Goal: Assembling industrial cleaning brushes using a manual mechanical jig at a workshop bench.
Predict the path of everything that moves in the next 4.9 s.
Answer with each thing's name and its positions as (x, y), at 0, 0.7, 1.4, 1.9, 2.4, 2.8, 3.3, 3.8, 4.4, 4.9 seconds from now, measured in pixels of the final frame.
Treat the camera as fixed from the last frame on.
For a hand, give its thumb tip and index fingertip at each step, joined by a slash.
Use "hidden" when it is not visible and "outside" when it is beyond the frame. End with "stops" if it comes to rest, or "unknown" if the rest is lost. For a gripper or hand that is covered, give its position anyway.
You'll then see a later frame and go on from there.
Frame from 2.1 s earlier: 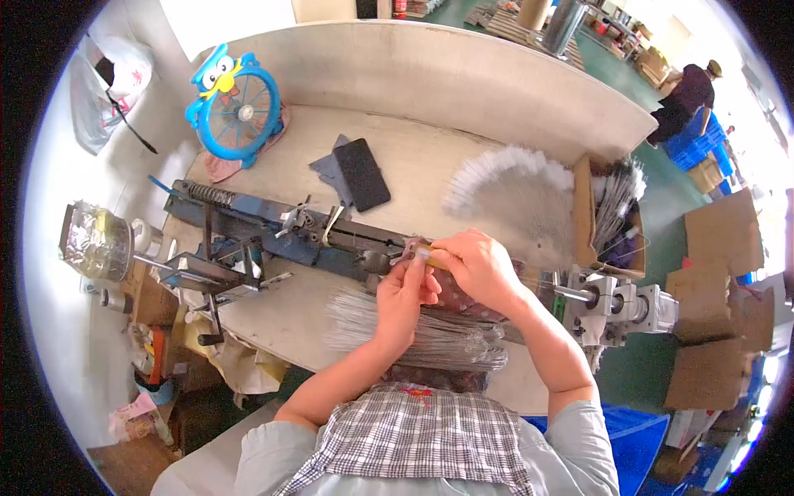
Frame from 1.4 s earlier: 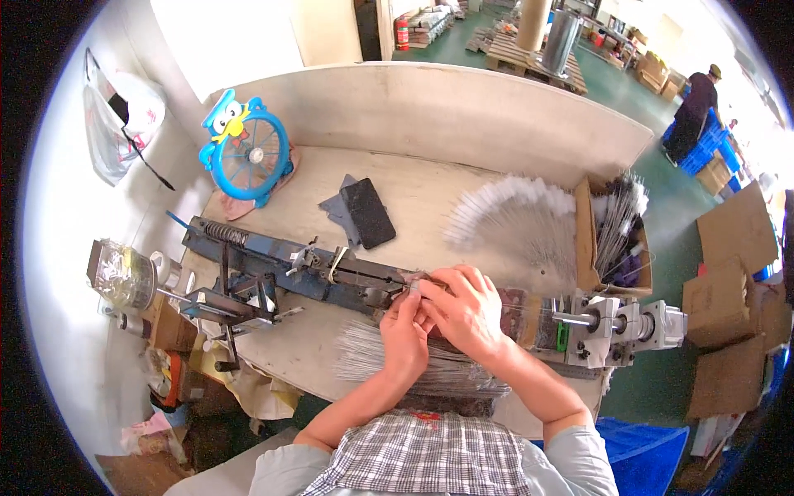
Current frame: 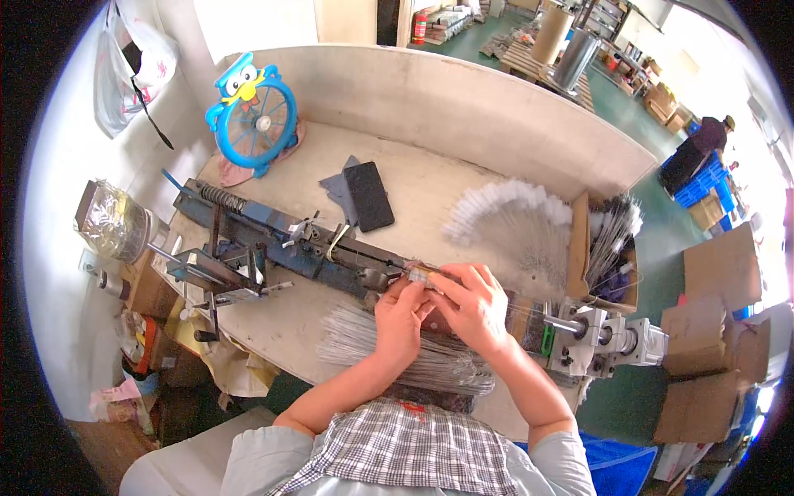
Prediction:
small brass bristle holder: (429, 269) (432, 270) (428, 271) (425, 272) (422, 273) (420, 275) (416, 289) stops
white-wrapped clamp lever: hidden hidden hidden hidden hidden hidden (405, 311) (405, 311) (412, 320) (382, 277)
black crank handle: (206, 336) (206, 336) (206, 336) (206, 336) (206, 336) (206, 336) (206, 336) (194, 321) (205, 336) (205, 336)
wire brush with white bristles: (418, 275) (423, 276) (425, 277) (418, 275) (423, 274) (449, 284) stops
left hand: (417, 285)/(423, 280) (416, 282)/(421, 280) (407, 280)/(417, 277) (415, 282)/(421, 276) (419, 281)/(423, 274) (375, 274)/(415, 274) (355, 314)/(361, 303) (185, 315)/(196, 317) (415, 294)/(412, 294) (361, 264)/(388, 290)
right hand: (438, 294)/(438, 277) (439, 296)/(442, 278) (439, 293)/(443, 277) (433, 293)/(432, 277) (435, 293)/(437, 277) (453, 304)/(457, 296) (453, 356)/(456, 350) (470, 351)/(466, 346) (492, 354)/(488, 345) (515, 370)/(511, 363)

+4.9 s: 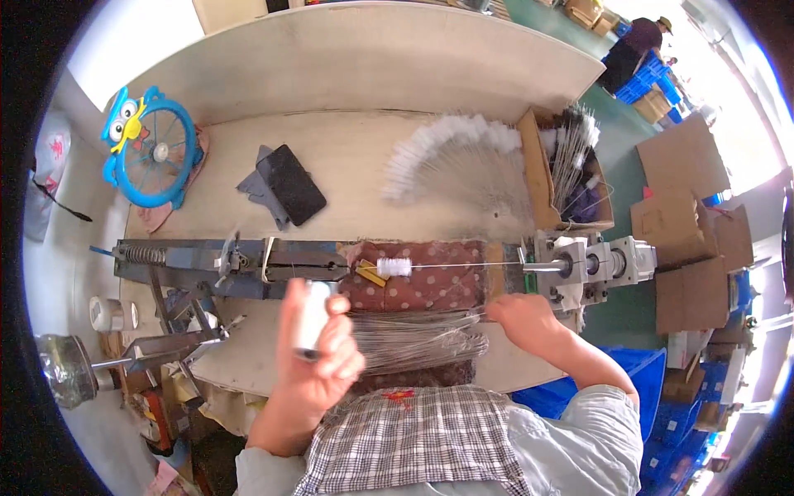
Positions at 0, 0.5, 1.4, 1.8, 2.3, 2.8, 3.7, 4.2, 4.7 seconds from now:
small brass bristle holder: (371, 274) (371, 274) (371, 274) (371, 274) (371, 274) (371, 274) (381, 295) (402, 299) (437, 258)
white-wrapped clamp lever: (313, 317) (359, 340) (359, 340) (359, 340) (333, 318) (363, 314) (346, 313) stops
wire brush with white bristles: (478, 319) (541, 248) (490, 239) (468, 272) (492, 278) (466, 273) (411, 277) stops
left hand: (294, 284)/(333, 308) (462, 277)/(458, 266) (483, 245)/(488, 244) (445, 261)/(453, 265) (345, 301)/(375, 307) (364, 300)/(355, 322) (233, 328)/(245, 327) (253, 330)/(260, 328) (402, 273)/(409, 270)
right hand: (503, 321)/(497, 316) (568, 239)/(558, 233) (495, 253)/(495, 247) (509, 280)/(506, 267) (386, 276)/(384, 269) (362, 271)/(360, 265) (391, 300)/(391, 287) (419, 302)/(413, 288) (451, 266)/(446, 252)

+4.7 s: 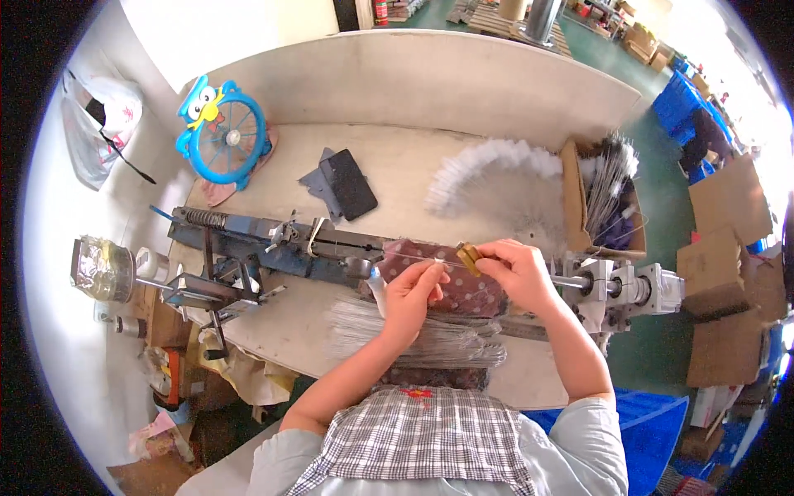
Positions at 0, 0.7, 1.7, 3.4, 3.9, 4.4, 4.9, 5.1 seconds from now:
small brass bristle holder: (469, 258) (411, 249) hidden hidden (404, 264) (416, 270) stops
wire brush with white bristles: (434, 260) (400, 252) (400, 254) hidden (456, 268) stops
left hand: (436, 269)/(444, 268) (403, 260)/(414, 265) (402, 261)/(405, 256) (361, 259)/(383, 249) (364, 261)/(391, 255) (265, 308)/(270, 321) (341, 272)/(345, 263) (356, 293)/(370, 288)
right hand: (480, 267)/(478, 254) (422, 253)/(422, 245) (425, 270)/(421, 255) (415, 273)/(417, 263) (431, 293)/(435, 288) (450, 321)/(455, 312) (464, 332)/(465, 323) (466, 336)/(461, 325)

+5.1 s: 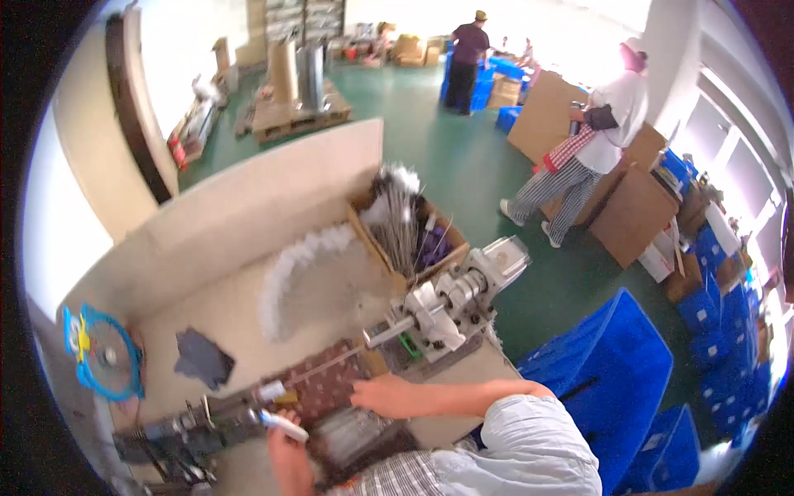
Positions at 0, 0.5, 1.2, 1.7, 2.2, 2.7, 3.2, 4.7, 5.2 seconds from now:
small brass bristle holder: (287, 398) (287, 398) (287, 398) (287, 398) (287, 398) (288, 391) (288, 381) (275, 383) (269, 381)
white-wrapped clamp lever: (287, 427) (211, 436) (211, 436) (256, 429) (279, 412) (293, 413) stops
wire brush with white bristles: hidden (374, 287) (331, 353) (321, 365) (308, 369) (308, 369) (308, 369) (252, 389) (252, 389)
left hand: (265, 428)/(274, 418) (256, 433)/(287, 437) (352, 356)/(343, 351) (241, 417)/(266, 427) (293, 404)/(296, 412) (214, 461)/(229, 459) (245, 447)/(253, 448) (271, 391)/(277, 383) (274, 387)/(275, 383)
right hand: (373, 409)/(362, 404) (420, 310)/(402, 303) (349, 349)/(349, 344) (267, 388)/(267, 385) (326, 405)/(319, 402) (303, 394)/(296, 376) (313, 371)/(298, 364) (284, 387)/(271, 369) (293, 384)/(277, 374)

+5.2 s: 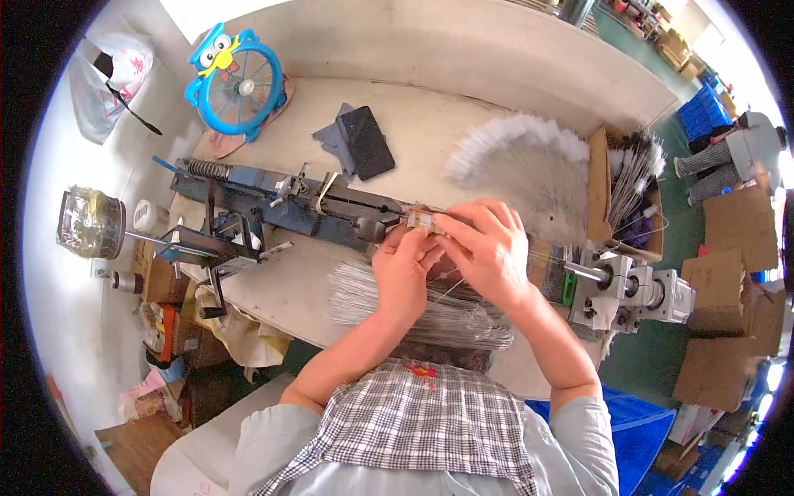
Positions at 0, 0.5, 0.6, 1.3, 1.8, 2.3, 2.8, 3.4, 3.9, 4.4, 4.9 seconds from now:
white-wrapped clamp lever: (403, 264) (403, 264) (403, 264) (403, 264) (403, 264) (403, 264) (403, 264) (403, 264) (403, 264) (369, 257) (405, 265)
wire brush with white bristles: (421, 221) (415, 226) (416, 226) (440, 228) (440, 228) (440, 228) (440, 228) (440, 228) (497, 199) hidden hidden
wire brush with white bristles: hidden hidden hidden hidden hidden hidden hidden (571, 237) (529, 237) (516, 251) (516, 250)
left hand: (419, 230)/(423, 228) (414, 229)/(423, 222) (417, 229)/(424, 222) (389, 224)/(422, 220) (385, 236)/(418, 231) (196, 296)/(205, 295) (348, 271)/(355, 259) (374, 270)/(404, 298) (492, 226)/(494, 224) (397, 257)/(410, 284) (408, 254)/(404, 263)
right hand: (446, 242)/(442, 222) (444, 242)/(439, 225) (446, 242)/(442, 223) (457, 246)/(460, 226) (471, 265)/(467, 251) (476, 284)/(467, 273) (487, 304)/(483, 295) (607, 266)/(597, 244) (558, 247)/(557, 238) (423, 228)/(425, 224) (419, 225)/(418, 217)

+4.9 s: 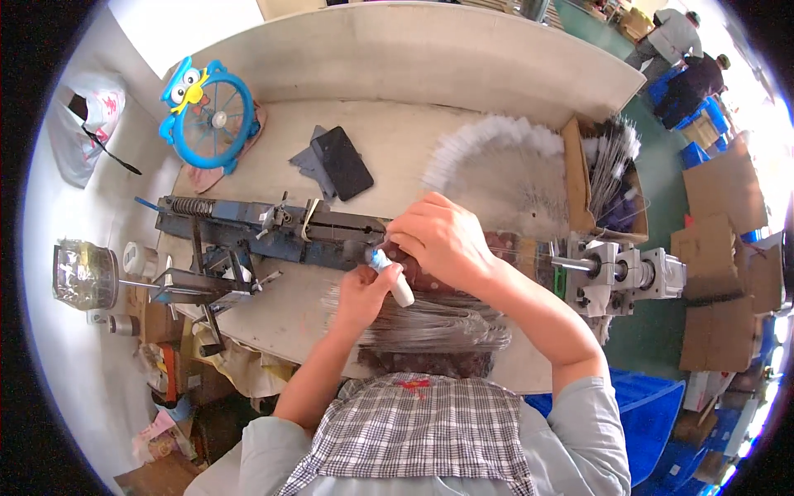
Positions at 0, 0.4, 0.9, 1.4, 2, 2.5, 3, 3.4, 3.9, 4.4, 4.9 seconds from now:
small brass bristle holder: (407, 248) (405, 247) (409, 266) (456, 238) (474, 266) (419, 233) (413, 246) (414, 242) (414, 237) stops
white-wrapped clamp lever: (395, 280) (378, 268) (379, 276) (379, 276) (379, 276) hidden hidden hidden hidden hidden hidden
wire brush with white bristles: (502, 252) (471, 244) (471, 244) (471, 244) (471, 244) (410, 235) (403, 238) (399, 236) (407, 235) stops
left hand: (396, 269)/(393, 277) (390, 278)/(378, 272) (254, 287)/(266, 289) (424, 260)/(433, 259) (441, 246)/(448, 244) (405, 242)/(419, 249) (380, 241)/(403, 236) (402, 245)/(405, 237) stops
right hand: (404, 240)/(402, 232) (414, 258)/(413, 245) (428, 273)/(420, 260) (470, 243)/(468, 230) (492, 262)/(488, 250) (427, 238)/(427, 229) (409, 251)/(411, 228) (428, 252)/(422, 237) stops

